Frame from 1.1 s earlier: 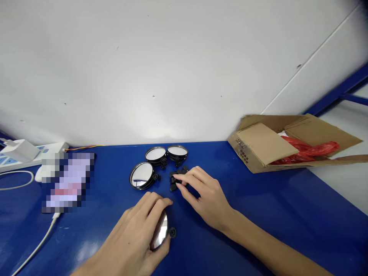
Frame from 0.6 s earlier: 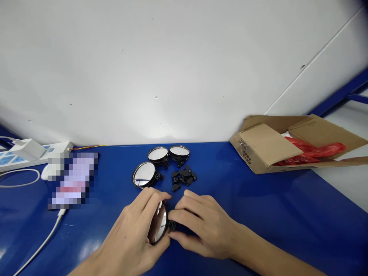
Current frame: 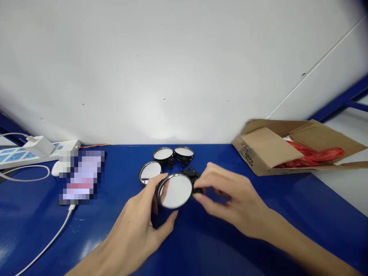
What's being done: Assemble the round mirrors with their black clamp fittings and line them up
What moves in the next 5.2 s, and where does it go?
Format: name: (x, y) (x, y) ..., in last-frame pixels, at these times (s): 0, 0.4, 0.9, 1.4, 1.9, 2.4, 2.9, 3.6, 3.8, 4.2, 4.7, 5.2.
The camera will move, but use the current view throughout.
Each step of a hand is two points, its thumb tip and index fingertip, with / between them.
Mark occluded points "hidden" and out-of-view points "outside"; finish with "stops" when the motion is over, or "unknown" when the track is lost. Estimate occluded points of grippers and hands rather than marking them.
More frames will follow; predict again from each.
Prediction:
round mirror with black rim and clamp fitting: (175, 191) (168, 141) (163, 150) stops
left hand: (170, 213)/(170, 179) (167, 200)/(164, 180) (169, 207)/(171, 213) (169, 208)/(172, 214) (170, 210)/(172, 215) (170, 210)/(173, 215) (164, 204)/(172, 211) (178, 215)/(160, 232) (172, 208)/(170, 223) (173, 209)/(177, 212) (176, 214)/(183, 219) (177, 215)/(183, 219)
right hand: (196, 191)/(193, 193) (178, 141)/(178, 144) (169, 153)/(172, 156) (169, 157)/(172, 157) (170, 156)/(173, 157) (170, 156)/(173, 158) (198, 163)/(195, 166) (196, 175)/(191, 168) (195, 177)/(190, 169) (195, 179)/(188, 172) stops

